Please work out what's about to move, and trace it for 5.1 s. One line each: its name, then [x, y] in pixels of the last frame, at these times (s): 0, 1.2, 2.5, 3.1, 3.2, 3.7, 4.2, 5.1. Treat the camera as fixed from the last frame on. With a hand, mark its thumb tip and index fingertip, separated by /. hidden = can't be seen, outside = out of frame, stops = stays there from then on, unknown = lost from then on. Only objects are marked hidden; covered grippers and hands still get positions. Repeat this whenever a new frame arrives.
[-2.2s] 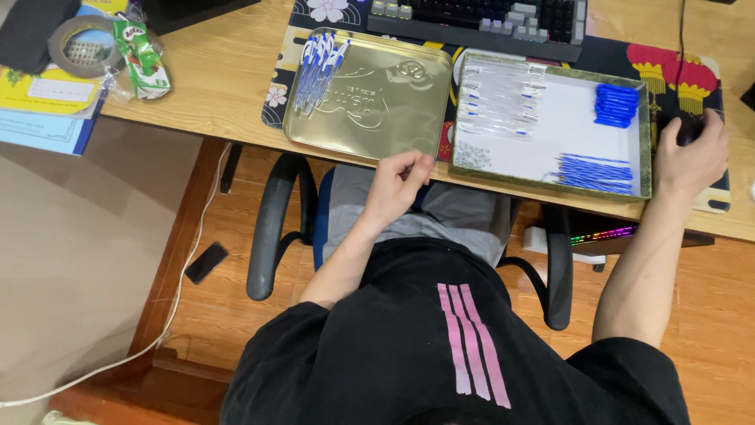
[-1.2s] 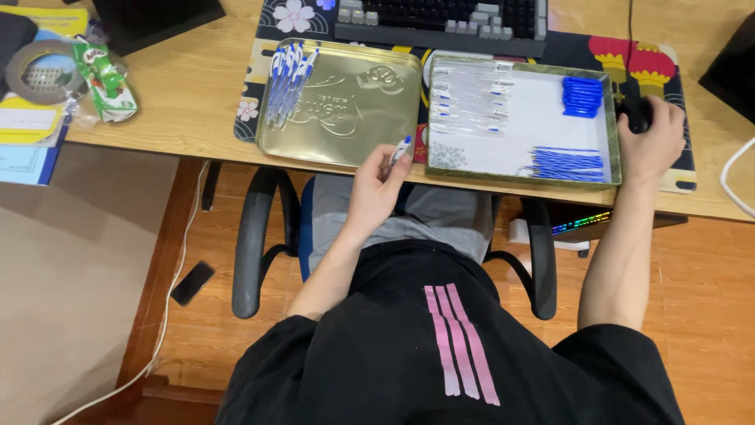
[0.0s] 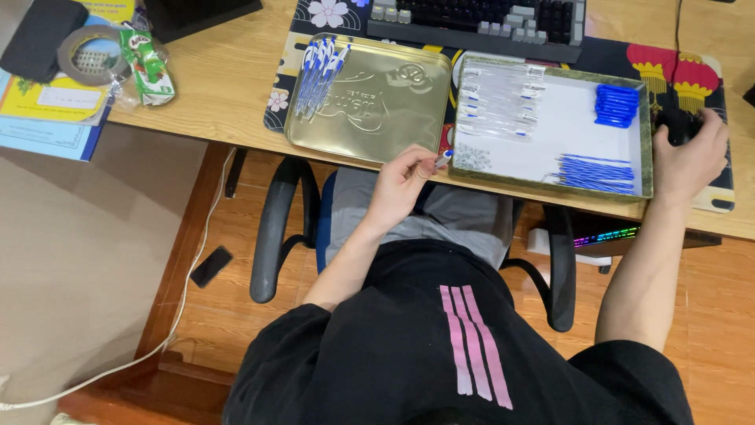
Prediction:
blue and white click pen: [440, 161] [328, 47] hidden hidden hidden hidden hidden hidden
black computer mouse: [677, 123] [673, 118] [691, 128] [678, 126] [672, 126] [677, 139] stops
left hand: [435, 161]/[443, 163] [329, 54]/[323, 37] [399, 117]/[396, 103] [396, 115]/[393, 100] [396, 116]/[393, 100] [397, 110]/[394, 101] stops
right hand: [665, 128]/[701, 112] [661, 126]/[694, 114] [676, 133]/[699, 115] [667, 130]/[686, 113] [661, 129]/[680, 113] [687, 110]/[703, 98] [556, 84]/[552, 88] [565, 67]/[557, 73]

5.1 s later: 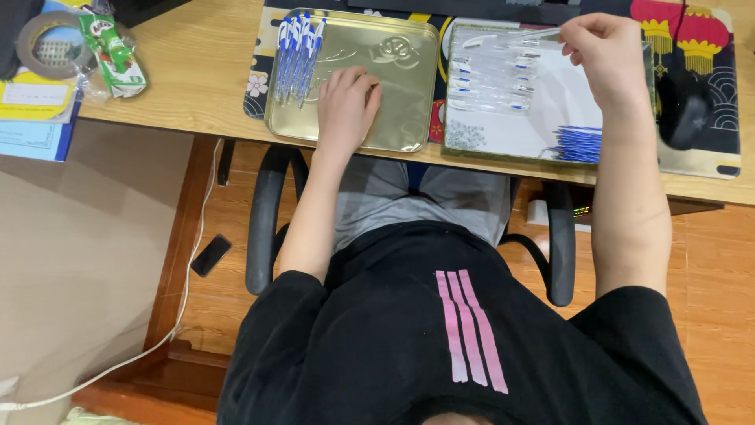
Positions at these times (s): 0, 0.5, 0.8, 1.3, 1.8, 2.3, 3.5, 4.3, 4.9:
clear pen barrel with white clip: [519, 37] [430, 132] [436, 153] [463, 169] [454, 154] [463, 156] [476, 166] [470, 163] [470, 164]
left hand: [380, 87]/[378, 81] [444, 129]/[462, 103] [452, 153]/[463, 155] [474, 174]/[473, 175] [468, 162]/[466, 155] [475, 167]/[476, 156] [474, 175]/[481, 150] [470, 173]/[477, 156] [470, 173]/[478, 158]
right hand: [566, 33]/[557, 40] [482, 110]/[480, 112] [474, 135]/[473, 130] [485, 131]/[487, 129] [476, 161]/[472, 155] [492, 157]/[492, 153] [516, 170]/[512, 148] [596, 139]/[594, 141] [597, 142]/[596, 145]

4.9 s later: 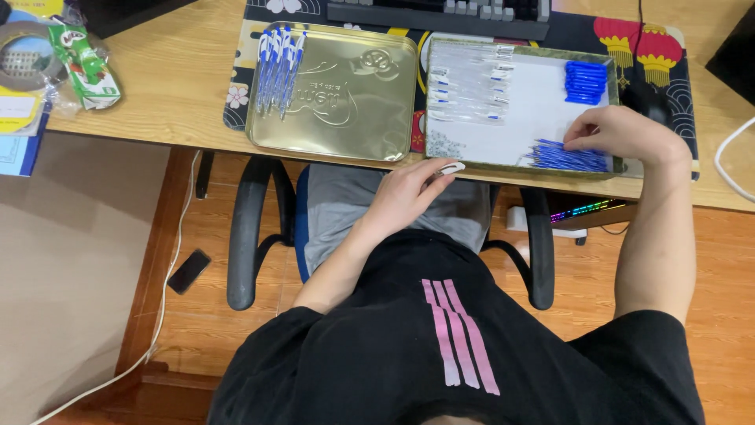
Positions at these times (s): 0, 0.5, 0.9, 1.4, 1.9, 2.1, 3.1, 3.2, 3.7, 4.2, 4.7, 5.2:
clear pen barrel with white clip: [449, 169] [451, 182] [448, 180] [445, 180] [443, 173] [442, 176] [415, 156] [409, 125] [414, 68] [444, 103] [461, 165] [447, 174]
thin blue ink refill: [564, 146] [496, 180] [483, 179] [498, 165] [508, 146] [498, 152] hidden hidden hidden hidden hidden hidden
blue plastic pen plunger: hidden hidden hidden hidden hidden hidden hidden hidden hidden [591, 91] [509, 166] [492, 174]
left hand: [450, 178]/[457, 163] [461, 192]/[462, 177] [453, 186]/[455, 177] [453, 190]/[453, 178] [449, 180]/[451, 164] [450, 182]/[451, 168] [428, 157]/[431, 147] [412, 137]/[422, 126] [420, 73]/[426, 67] [451, 113]/[462, 97] [478, 174]/[485, 161] [468, 176]/[473, 165]
right hand: [567, 147]/[567, 150] [504, 184]/[502, 183] [489, 184]/[483, 174] [476, 172]/[474, 167] [484, 158]/[488, 147] [482, 157]/[489, 149] [572, 107]/[573, 102] [575, 102]/[576, 97] [577, 99]/[583, 94] [585, 94]/[589, 85] [488, 173]/[490, 168] [474, 177]/[472, 172]

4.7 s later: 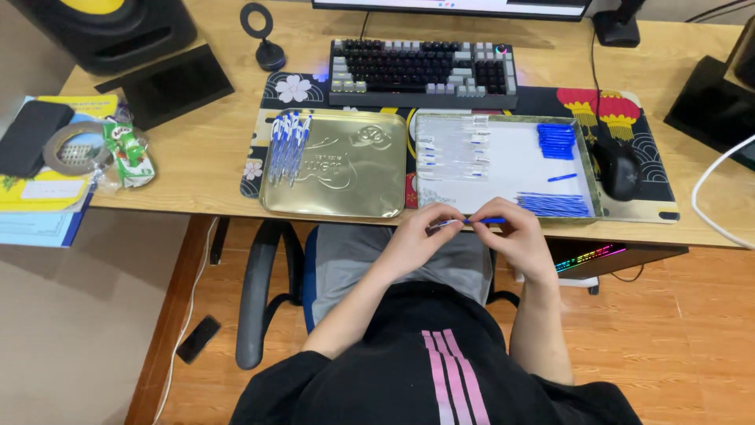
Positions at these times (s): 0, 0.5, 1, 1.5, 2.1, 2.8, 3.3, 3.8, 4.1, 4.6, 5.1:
clear pen barrel with white clip: [446, 222] [430, 239] [415, 248] [403, 262] [412, 265] [428, 261] [423, 245] [393, 234] [386, 236] [386, 238] [392, 231]
blue plastic pen plunger: [487, 221] [473, 228] [458, 225] [451, 227] [454, 231] [458, 237] [448, 217] [437, 197] stops
left hand: [461, 229]/[466, 217] [453, 232]/[456, 221] [445, 232]/[446, 222] [438, 233]/[440, 228] [438, 237]/[447, 216] [439, 237]/[443, 229] [433, 228]/[438, 216] [410, 209]/[409, 199] stops
right hand: [470, 228]/[471, 223] [458, 232]/[456, 228] [469, 227]/[468, 218] [461, 228]/[459, 221] [448, 236]/[446, 230] [459, 235]/[453, 231] [466, 217]/[458, 219] [451, 226]/[447, 198] [447, 226]/[441, 199] [451, 223]/[446, 195] [452, 223]/[445, 197]

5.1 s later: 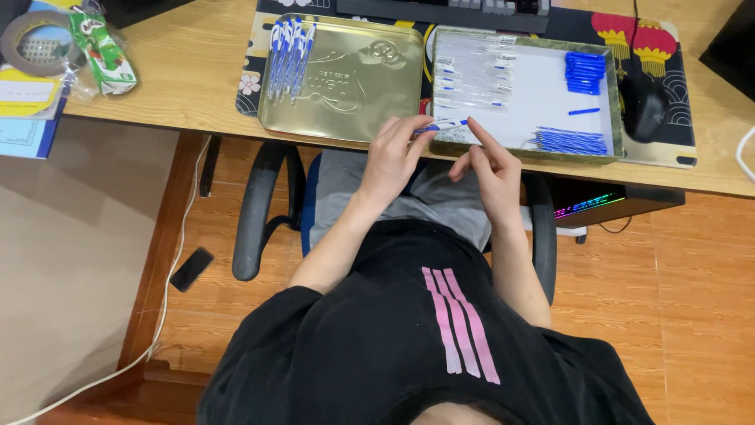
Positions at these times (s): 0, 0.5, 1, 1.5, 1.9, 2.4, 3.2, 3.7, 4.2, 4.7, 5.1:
black computer mouse: [644, 106] [644, 106] [644, 106] [644, 89] [650, 95] [640, 104] [641, 105] [648, 102] [657, 110] stops
clear pen barrel with white clip: [441, 125] [452, 133] [416, 100] [332, 51] [323, 64] stops
blue plastic pen plunger: [464, 122] [469, 131] [432, 95] hidden hidden hidden hidden hidden hidden hidden hidden
left hand: [435, 134]/[434, 118] [442, 140]/[442, 125] [405, 114]/[403, 102] [333, 66]/[320, 55] [340, 68]/[334, 64] [378, 95]/[376, 101] stops
right hand: [472, 150]/[469, 121] [483, 150]/[477, 124] [680, 119]/[674, 102] [632, 105]/[672, 71] [640, 108]/[671, 81] [631, 113]/[654, 90] [634, 113]/[657, 91] [645, 109]/[682, 88] [568, 127]/[570, 118] [580, 119]/[577, 119] [592, 119]/[577, 115]

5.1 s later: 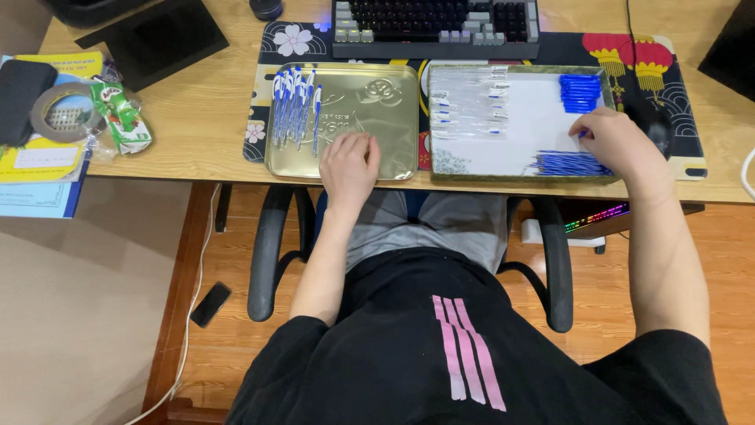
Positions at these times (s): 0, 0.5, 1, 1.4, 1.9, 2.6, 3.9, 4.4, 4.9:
clear pen barrel with white clip: hidden hidden hidden hidden hidden hidden [502, 66] [439, 159] [425, 157]
left hand: [372, 140]/[371, 141] [373, 139]/[371, 139] [378, 138]/[377, 142] [374, 139]/[372, 140] [373, 140]/[371, 141] [374, 140]/[372, 142] [382, 136]/[378, 134] [434, 169]/[432, 155] [425, 166]/[422, 154]
right hand: [587, 139]/[572, 135] [565, 123]/[558, 119] [573, 115]/[567, 114] [563, 119]/[563, 113] [558, 154]/[554, 157] [524, 124]/[522, 129] [520, 74]/[515, 66] [448, 154]/[441, 152] [452, 141]/[449, 136]

